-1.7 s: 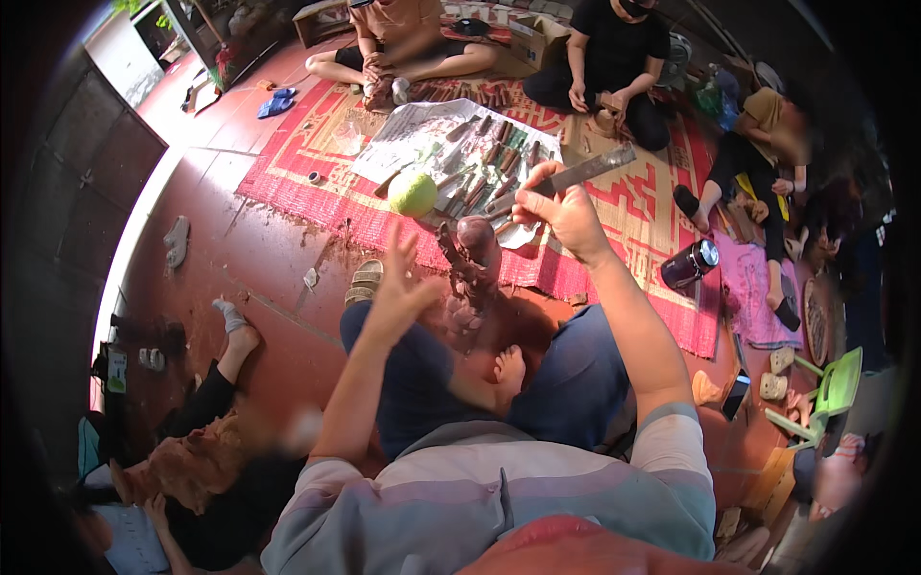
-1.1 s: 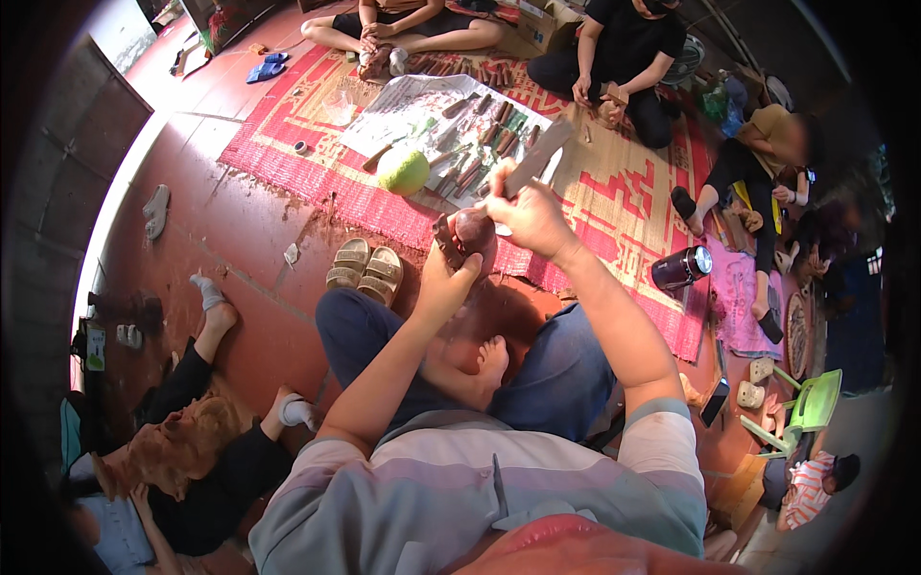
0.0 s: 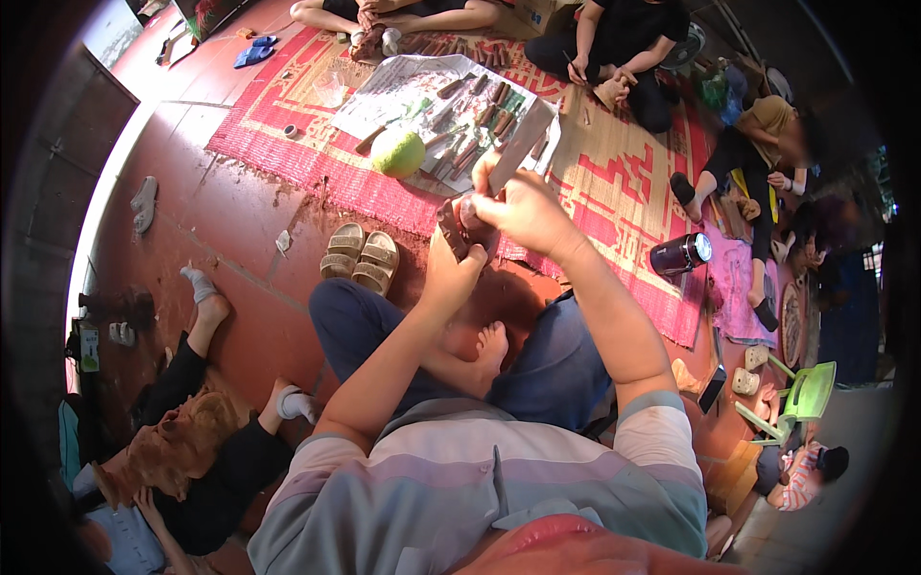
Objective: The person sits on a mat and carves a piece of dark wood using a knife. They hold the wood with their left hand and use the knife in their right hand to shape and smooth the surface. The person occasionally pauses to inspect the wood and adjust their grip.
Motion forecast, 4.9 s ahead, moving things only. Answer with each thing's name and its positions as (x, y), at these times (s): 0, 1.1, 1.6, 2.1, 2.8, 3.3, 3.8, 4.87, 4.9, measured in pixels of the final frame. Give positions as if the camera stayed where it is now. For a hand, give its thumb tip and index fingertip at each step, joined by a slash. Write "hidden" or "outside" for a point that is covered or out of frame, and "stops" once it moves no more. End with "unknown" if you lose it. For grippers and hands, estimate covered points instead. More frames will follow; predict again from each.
flat steel carving knife: (512, 155) (511, 162) (521, 162) (510, 156) (544, 131) (518, 136) (527, 132) (514, 126) (506, 127)
dark wooden carved figure: (466, 239) (467, 237) (466, 236) (467, 235) (474, 236) (474, 237) (476, 235) (482, 252) (482, 255)
left hand: (481, 252)/(475, 208) (475, 249)/(470, 207) (474, 250)/(475, 209) (467, 249)/(465, 207) (472, 246)/(473, 208) (472, 263)/(470, 225) (439, 218)/(437, 182) (450, 248)/(439, 196) (456, 250)/(444, 198)
right hand: (487, 196)/(495, 191) (482, 203)/(488, 199) (480, 200)/(498, 195) (476, 189)/(483, 184) (504, 179)/(509, 174) (489, 176)/(490, 176) (490, 156)/(490, 156) (483, 182)/(480, 175) (481, 185)/(480, 178)

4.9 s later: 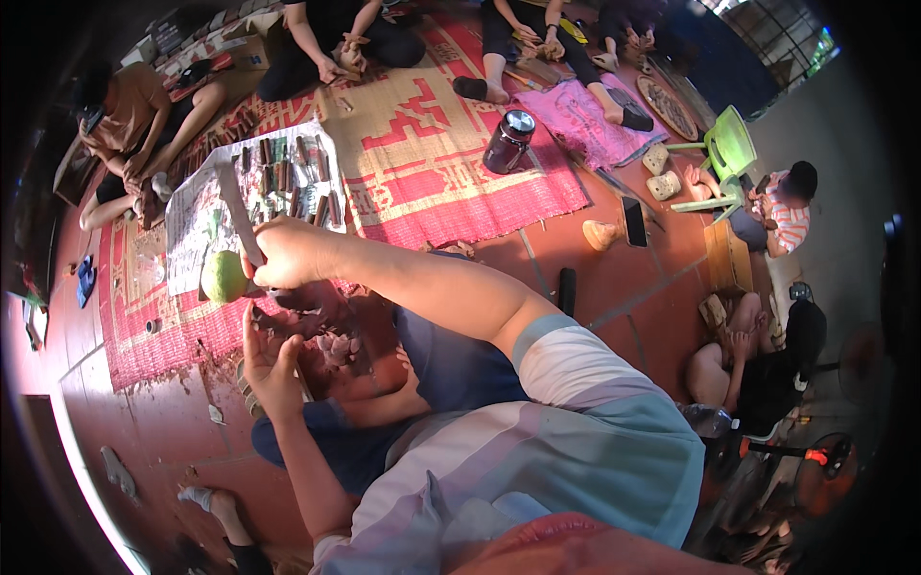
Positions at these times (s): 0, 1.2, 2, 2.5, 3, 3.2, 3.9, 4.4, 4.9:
flat steel carving knife: (239, 216) (225, 270) (238, 270) (246, 231) (256, 212) (251, 218) (244, 276) (247, 218) (235, 217)
dark wooden carved figure: (309, 325) (321, 344) (314, 347) (310, 342) (312, 338) (311, 338) (316, 346) (311, 333) (309, 330)
left hand: (292, 338)/(252, 307) (317, 346)/(268, 323) (331, 340)/(298, 330) stops
right hand: (260, 278)/(257, 273) (260, 317)/(253, 305) (263, 322)/(258, 300) (263, 292)/(264, 278) (263, 274)/(265, 265) (258, 267)/(267, 261) (269, 319)/(266, 310) (259, 276)/(256, 267) (254, 271)/(253, 261)

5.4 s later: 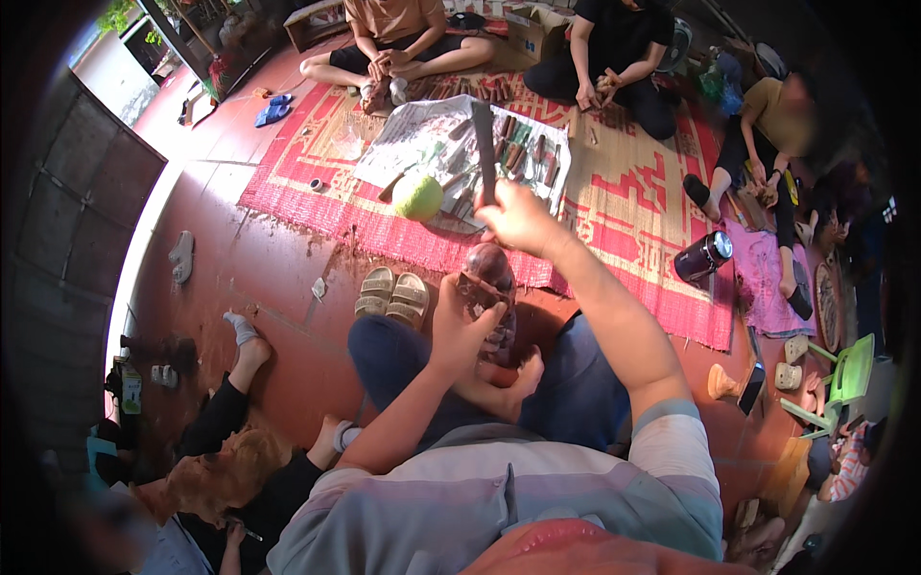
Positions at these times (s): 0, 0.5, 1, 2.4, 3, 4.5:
flat steel carving knife: (486, 164) (476, 186) (497, 172) (498, 166) (495, 166) (469, 184)
right hand: (477, 215)/(480, 210) (470, 236)/(469, 227) (480, 221)/(485, 217) (479, 208)/(485, 203) (478, 214)/(483, 206) (469, 229)/(474, 221)

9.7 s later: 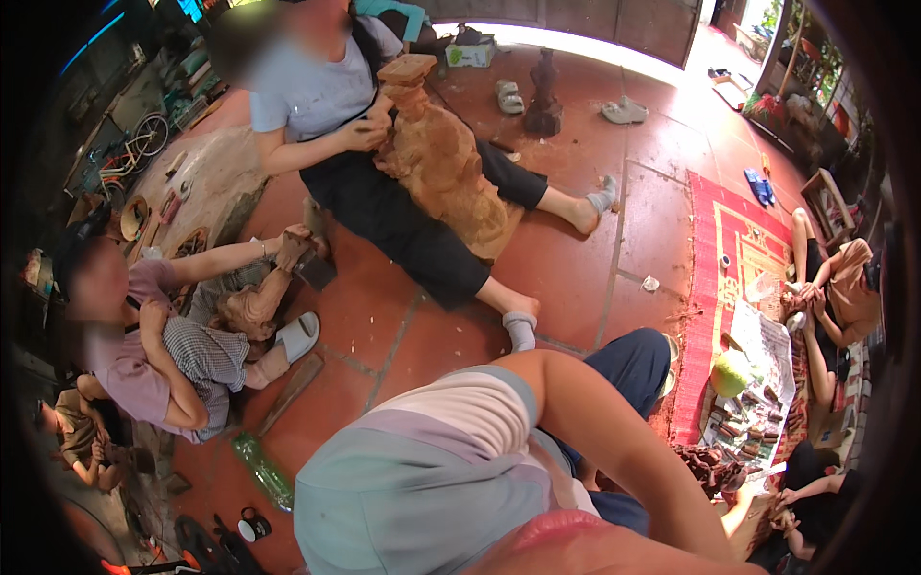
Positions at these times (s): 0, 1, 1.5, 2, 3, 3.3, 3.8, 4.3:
flat steel carving knife: hidden hidden hidden (771, 477) (761, 476) (763, 467) (778, 483) (775, 458)
dark wooden carved figure: (708, 469) (669, 476) (669, 476) (669, 476) (717, 502) (727, 494) (731, 490) (726, 505)
left hand: outside (756, 338)/(775, 356) (739, 274)/(747, 265) (609, 459)/(637, 441) (700, 491)/(719, 459) (699, 496)/(715, 471) (695, 495)/(715, 471) (697, 483)/(713, 468)

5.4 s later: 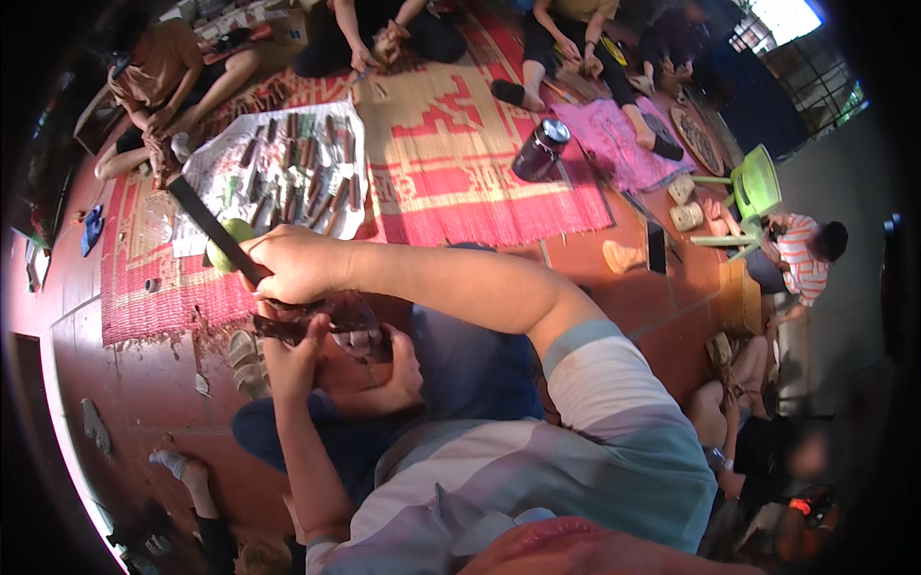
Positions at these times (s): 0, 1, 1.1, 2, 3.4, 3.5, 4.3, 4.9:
flat steel carving knife: (222, 239) (237, 232) (240, 218) (258, 153) (263, 177) (249, 208) (256, 214) (268, 166)
dark wooden carved figure: (319, 322) (305, 324) (302, 321) (320, 308) (297, 314) (296, 317) (299, 318) (295, 311)
left hand: (324, 323)/(293, 295) (340, 321)/(292, 270) (341, 320)/(290, 270) (88, 363)/(60, 344) (334, 307)/(284, 261) stops
right hand: (262, 275)/(262, 264) (262, 266)/(260, 258) (261, 256)/(261, 247) (245, 229)/(248, 205) (270, 248)/(267, 240) (270, 258)/(267, 249) (274, 263)/(273, 253) (277, 246)/(275, 239)

